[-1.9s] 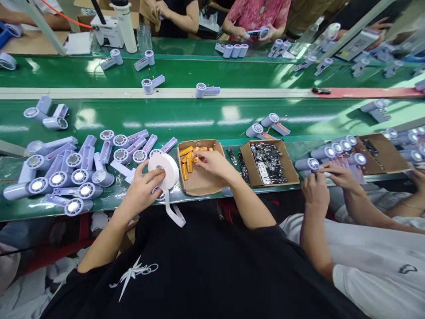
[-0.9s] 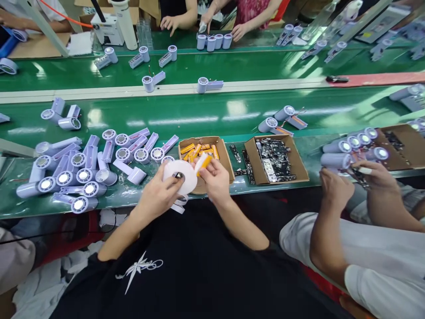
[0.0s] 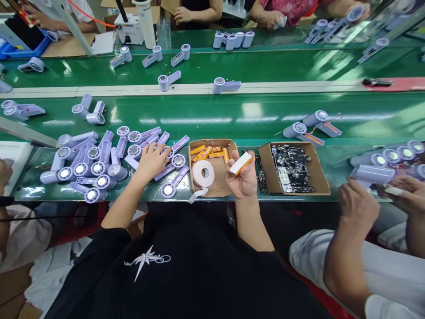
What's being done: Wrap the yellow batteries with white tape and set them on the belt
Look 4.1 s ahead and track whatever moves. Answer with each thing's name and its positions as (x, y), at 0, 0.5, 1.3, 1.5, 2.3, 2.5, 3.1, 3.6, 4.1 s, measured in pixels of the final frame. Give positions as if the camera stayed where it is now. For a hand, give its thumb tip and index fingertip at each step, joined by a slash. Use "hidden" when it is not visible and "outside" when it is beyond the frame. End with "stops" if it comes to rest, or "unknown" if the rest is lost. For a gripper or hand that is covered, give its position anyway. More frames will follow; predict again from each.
yellow battery: (242, 164) (231, 172) (180, 135) (185, 130) (191, 121) (191, 125) (191, 133) hidden hidden
purple fan housing: (175, 148) (176, 144) (171, 145) (178, 143) (182, 136) (183, 137) (186, 135) (191, 133) (193, 132)
left hand: (166, 159)/(171, 149) (165, 152)/(176, 145) (171, 152)/(174, 141) (174, 148)/(177, 145) (181, 135)/(182, 135) (185, 132)/(185, 132) (189, 127)/(191, 129) (193, 125)/(194, 127) (197, 124)/(196, 125)
right hand: (241, 168)/(243, 154) (230, 176)/(233, 163) (175, 138)/(178, 126) (180, 136)/(184, 124) (186, 122)/(190, 114) (185, 129)/(188, 119) (191, 140)/(188, 131) (191, 139)/(191, 138) (194, 137)/(196, 138)

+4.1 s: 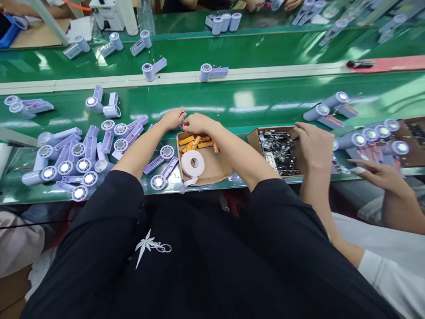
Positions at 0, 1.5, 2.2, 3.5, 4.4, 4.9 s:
white tape roll: (193, 163) (187, 163) (152, 152) (165, 163) (178, 170) (199, 165)
purple fan housing: (181, 125) (161, 134) stops
yellow battery: hidden hidden hidden (198, 173) (196, 151) (244, 134)
left hand: (185, 116)/(185, 117) (181, 172)/(186, 169) (152, 164)/(156, 156) (161, 176)/(165, 167) (171, 180)/(182, 172) (190, 186)/(198, 173)
right hand: (183, 130)/(185, 130) (212, 167)/(212, 172) (185, 187)/(181, 183) (198, 175)/(200, 172) (190, 152)/(192, 148) (239, 136)/(244, 126)

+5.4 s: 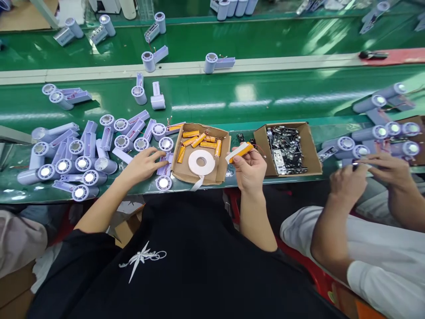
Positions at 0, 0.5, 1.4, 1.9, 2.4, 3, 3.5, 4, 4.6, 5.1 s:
white tape roll: (201, 162) (201, 162) (201, 162) (201, 162) (201, 162) (201, 162) (201, 162) (201, 162) (202, 164) (186, 149)
yellow battery: (240, 152) (238, 153) (202, 182) (239, 209) (223, 127) (217, 94) (226, 103) (221, 107) (227, 111) (232, 110)
purple fan housing: (164, 150) (154, 150) (223, 211) (207, 203) (228, 127) (212, 108) (216, 106) (217, 105) (220, 106) (225, 103)
left hand: (157, 162)/(165, 163) (155, 150)/(156, 151) (212, 208)/(213, 207) (206, 203)/(208, 205) (225, 107)/(217, 115) (206, 99)/(207, 99) (209, 103)/(209, 103) (212, 104)/(213, 104) (197, 170)/(200, 166) (184, 163)/(189, 157)
right hand: (232, 156)/(238, 148) (232, 156)/(237, 149) (192, 201)/(189, 186) (221, 211)/(213, 190) unknown

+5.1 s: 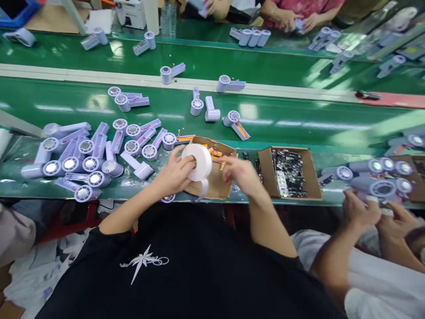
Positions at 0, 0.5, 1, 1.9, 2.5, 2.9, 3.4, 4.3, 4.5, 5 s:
white tape roll: (197, 162) (157, 151) (169, 158) (175, 160) (177, 161) (176, 161) (177, 162) (179, 165) (182, 171) (190, 181)
yellow battery: hidden hidden hidden hidden hidden hidden (204, 157) (203, 156) (216, 159) (206, 163)
left hand: (192, 175)/(198, 169) (163, 166)/(163, 157) (170, 174)/(171, 165) (175, 173)/(177, 166) (176, 173)/(180, 168) (176, 174)/(179, 168) (177, 175)/(179, 168) (180, 181)/(180, 173) (178, 184)/(183, 176) (175, 186)/(191, 185)
right hand: (220, 160)/(213, 163) (202, 169)/(198, 165) (207, 158)/(203, 151) (185, 178)/(185, 179) (187, 179)/(189, 181) (193, 176)/(197, 179) (202, 175)/(208, 180) (210, 163)/(207, 158) (215, 162)/(216, 148) (208, 170)/(212, 165)

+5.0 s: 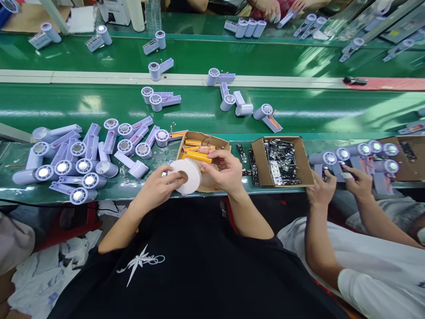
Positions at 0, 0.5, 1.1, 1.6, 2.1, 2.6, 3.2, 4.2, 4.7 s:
white tape roll: (185, 176) (179, 172) (182, 174) (185, 168) (203, 171) (199, 167) stops
yellow battery: (199, 157) (196, 162) (201, 169) (204, 165) (265, 137) (250, 162) (251, 158) (236, 168) (240, 163)
pair of purple fan housings: (236, 102) (236, 102) (236, 102) (236, 102) (236, 102) (236, 102) (299, 82) (236, 140) (236, 140)
purple fan housing: (164, 101) (164, 101) (164, 101) (164, 101) (164, 101) (164, 101) (164, 101) (212, 95) (205, 115)
left hand: (170, 182)/(186, 180) (166, 179)/(182, 177) (171, 178)/(183, 179) (177, 172)/(186, 174) (197, 185)/(205, 178) (213, 98)/(212, 83) (261, 114)/(265, 100) (192, 108)/(195, 97) (207, 122)/(205, 121)
right hand: (201, 164)/(205, 159) (200, 169)/(197, 159) (202, 173)/(197, 157) (199, 169)/(193, 156) (264, 138)/(272, 128) (248, 166)/(252, 160) (247, 164)/(250, 157) (235, 169)/(235, 158) (240, 164)/(242, 155)

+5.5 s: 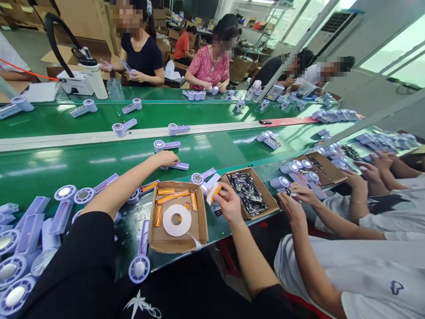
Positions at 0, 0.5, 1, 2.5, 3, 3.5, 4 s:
white tape roll: (177, 220) (177, 220) (177, 220) (177, 208) (143, 188) (157, 205) (160, 207)
yellow battery: (214, 193) (188, 161) (186, 167) (208, 172) stops
purple fan housing: (175, 165) (180, 167) (180, 166) (202, 171) stops
left hand: (175, 164)/(176, 165) (181, 158)/(179, 160) (184, 156)/(181, 160) (171, 223)/(174, 218) (146, 211)/(152, 199) (150, 220)/(160, 212) (153, 223)/(165, 216)
right hand: (212, 194)/(215, 183) (187, 166)/(183, 160) (185, 171)/(182, 168) (195, 241)/(202, 247) (176, 255)/(184, 251) (183, 207)/(181, 201) (189, 200)/(188, 193)

